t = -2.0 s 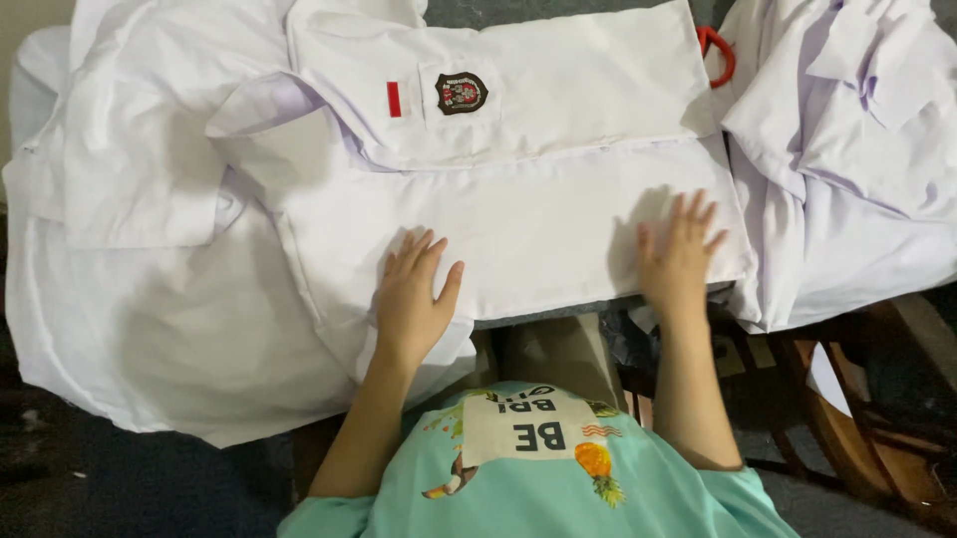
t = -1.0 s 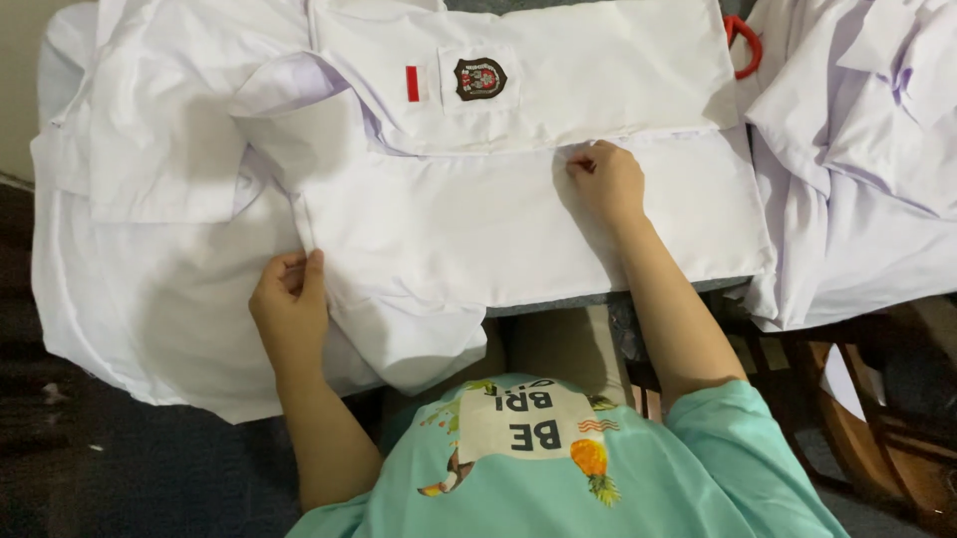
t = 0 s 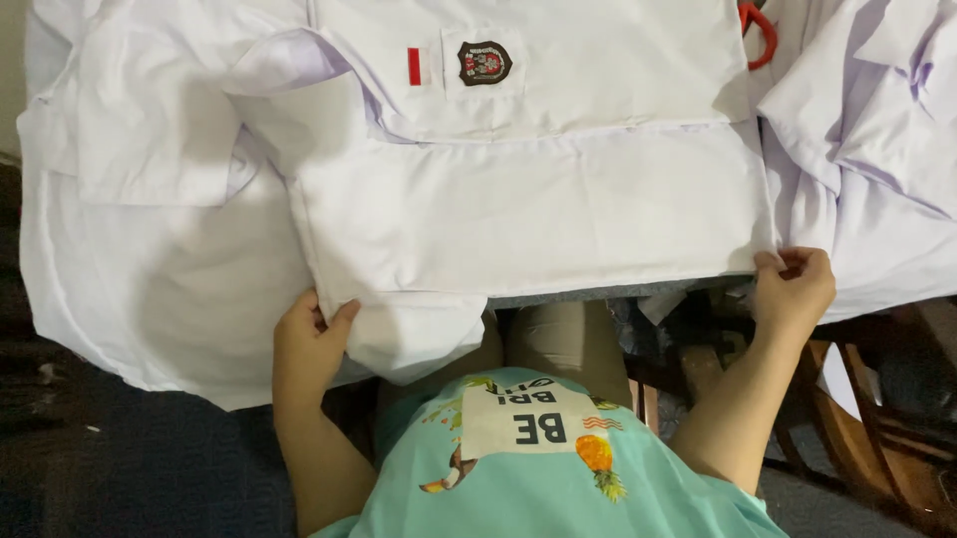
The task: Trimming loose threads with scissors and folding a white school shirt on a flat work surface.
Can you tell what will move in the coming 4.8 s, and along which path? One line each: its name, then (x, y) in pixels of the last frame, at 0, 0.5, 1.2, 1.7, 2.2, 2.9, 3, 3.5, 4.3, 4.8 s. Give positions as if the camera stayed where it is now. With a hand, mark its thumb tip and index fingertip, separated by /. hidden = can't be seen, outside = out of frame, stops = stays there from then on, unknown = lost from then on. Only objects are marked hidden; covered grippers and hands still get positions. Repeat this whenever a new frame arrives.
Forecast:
red-handled scissors: (755, 25) (755, 25) (755, 25) (740, 16) (741, 24) (699, 90) (655, 161) (623, 190) (618, 186) (619, 182)
left hand: (355, 306)/(345, 301) (527, 141)/(529, 122) (548, 138)/(546, 131) (552, 125)/(550, 128) (546, 134)/(546, 133) stops
right hand: (766, 257)/(779, 255) (593, 134)/(586, 121) (563, 125)/(563, 119) (742, 20)/(750, 16) (732, 41)/(751, 38) (683, 136)/(720, 89) (654, 198)/(676, 162) (622, 222)/(655, 196) (618, 212)/(648, 199) (617, 213)/(650, 198)

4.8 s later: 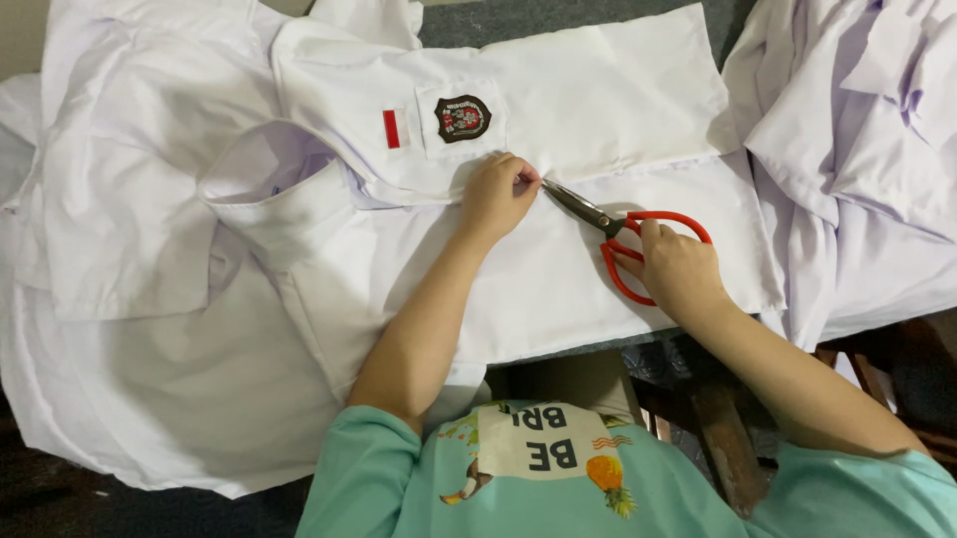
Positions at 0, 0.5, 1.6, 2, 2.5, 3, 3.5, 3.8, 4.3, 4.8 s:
red-handled scissors: (616, 229) (612, 262) (590, 250) (590, 249) (589, 251) (626, 236) (611, 222) (608, 223) (609, 223) (637, 212)
left hand: (537, 186)/(533, 182) (536, 184)/(533, 179) (535, 187)/(532, 184) (535, 187)/(531, 184) (536, 186)/(531, 184) (532, 182)/(527, 177) (526, 174)/(531, 170) (535, 177)/(533, 173) (539, 179)/(535, 176) (531, 159)/(527, 156)
right hand: (618, 262)/(650, 244) (646, 248)/(609, 306) (638, 223)/(586, 294) (633, 223)/(586, 293) (617, 228)/(596, 294) (601, 270)/(645, 266) (606, 264)/(651, 241) (609, 257)/(648, 242) (616, 254)/(654, 247) (635, 240)/(671, 241)

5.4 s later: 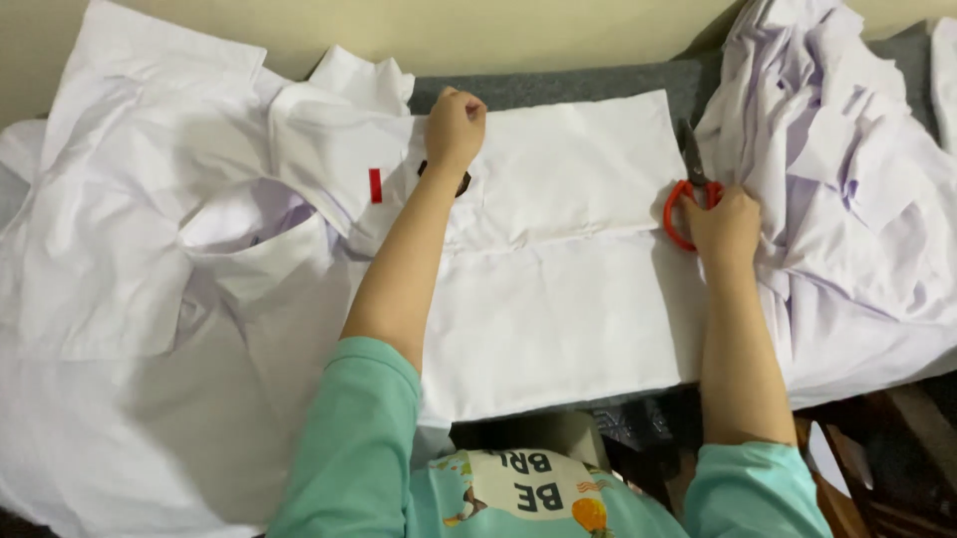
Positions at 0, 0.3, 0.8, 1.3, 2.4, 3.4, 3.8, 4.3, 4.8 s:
left hand: (477, 107)/(483, 113) (448, 83)/(450, 65) (388, 52)/(375, 51) (335, 255)/(316, 190) (312, 223)/(328, 217) (318, 237)/(332, 226) (313, 245)/(333, 233) (322, 249)/(339, 236) (323, 253)/(336, 243)
right hand: (686, 190)/(711, 206) (688, 193)/(725, 189) (696, 188)/(716, 192) (521, 234)/(520, 233) (329, 269)/(329, 255) (337, 261)/(339, 256) (344, 263)/(345, 260) (349, 264)/(352, 262) (342, 263)/(351, 250)

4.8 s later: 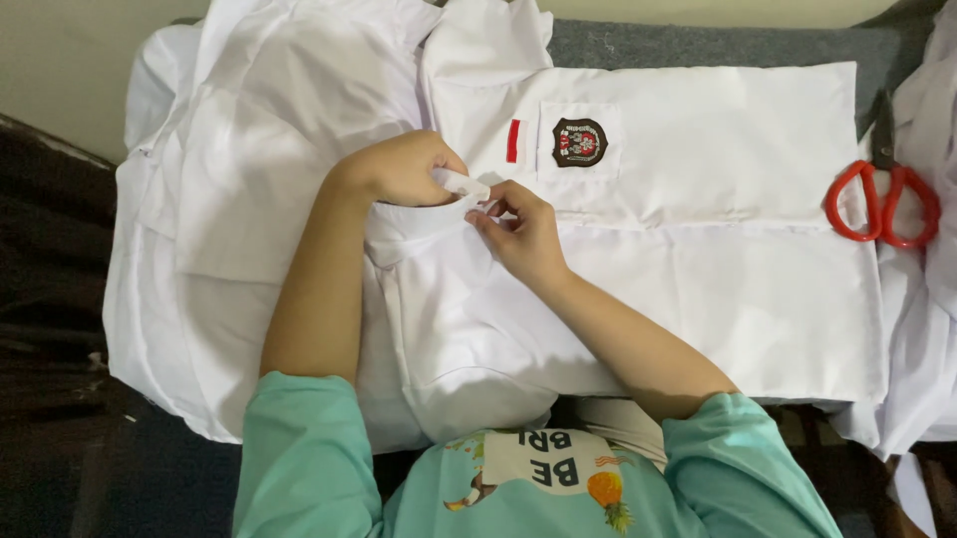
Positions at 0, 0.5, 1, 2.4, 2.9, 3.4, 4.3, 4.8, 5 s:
left hand: (451, 204)/(462, 195) (450, 206)/(454, 202) (459, 190)/(466, 189) (374, 154)/(367, 118) (401, 190)/(384, 185) (436, 177)/(394, 174) (376, 155)/(351, 194) (492, 218)/(519, 193) (480, 216)/(508, 190)
right hand: (470, 217)/(481, 205) (471, 213)/(480, 219) (476, 208)/(463, 208) (460, 226)/(468, 229) (461, 225)/(467, 228) (456, 227)/(450, 222) (546, 233)/(548, 216) (508, 240)/(507, 221) (505, 236)/(508, 224)

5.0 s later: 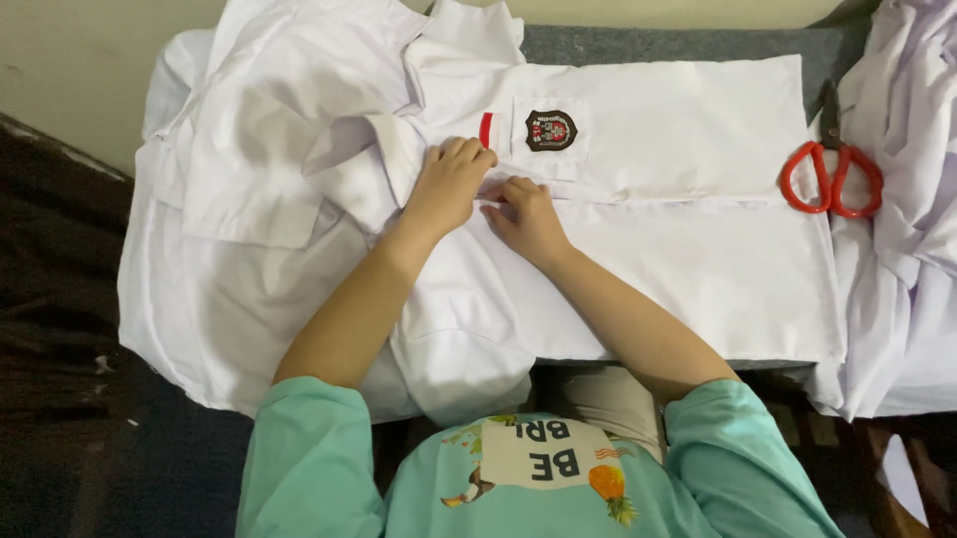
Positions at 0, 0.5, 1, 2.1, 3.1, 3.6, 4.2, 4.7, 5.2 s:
left hand: (464, 196)/(489, 170) (478, 184)/(482, 183) (491, 186)/(494, 177) (492, 187)/(499, 178) (492, 198)/(488, 188) (493, 202)/(489, 190) (494, 197)/(489, 181) (396, 137)/(344, 100) (378, 132)/(380, 93)
right hand: (487, 213)/(490, 202) (493, 207)/(496, 201) (498, 200)/(498, 198) (502, 193)/(503, 195) (497, 189)/(507, 195) (500, 192)/(499, 185) (502, 188)/(500, 186) (504, 200)/(502, 190) (544, 168)/(558, 189)

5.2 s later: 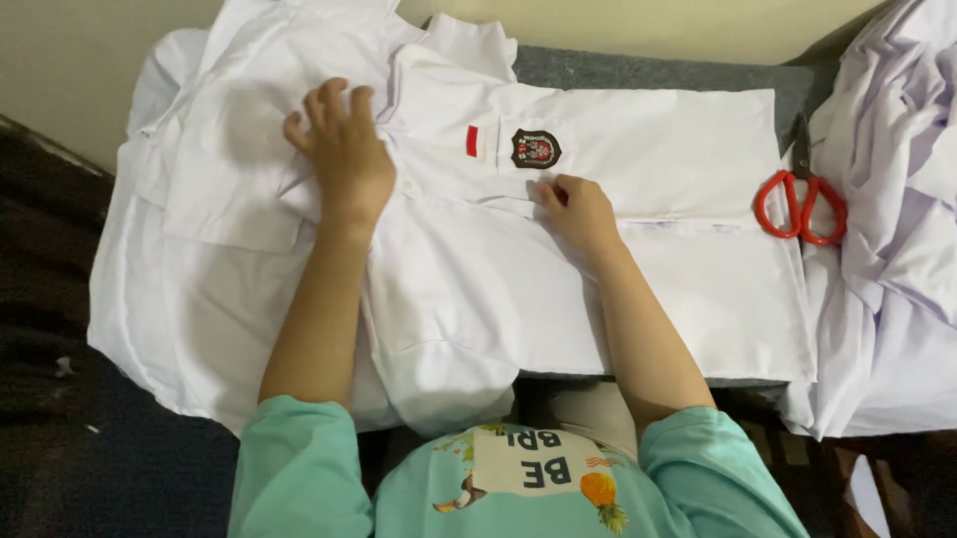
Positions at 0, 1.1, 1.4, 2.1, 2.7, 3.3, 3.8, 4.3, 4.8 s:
left hand: (371, 140)/(376, 102) (542, 250)/(520, 201) (541, 252)/(519, 202) (536, 252)/(521, 207) (537, 247)/(521, 199) (536, 239)/(519, 185) stops
right hand: (535, 184)/(547, 204) (524, 179)/(505, 172) (541, 131)/(528, 102) (522, 139)/(513, 105) (571, 74)/(581, 47) (531, 117)/(528, 92) (505, 121)/(509, 115) (598, 36)/(607, 66) (527, 177)/(522, 161)

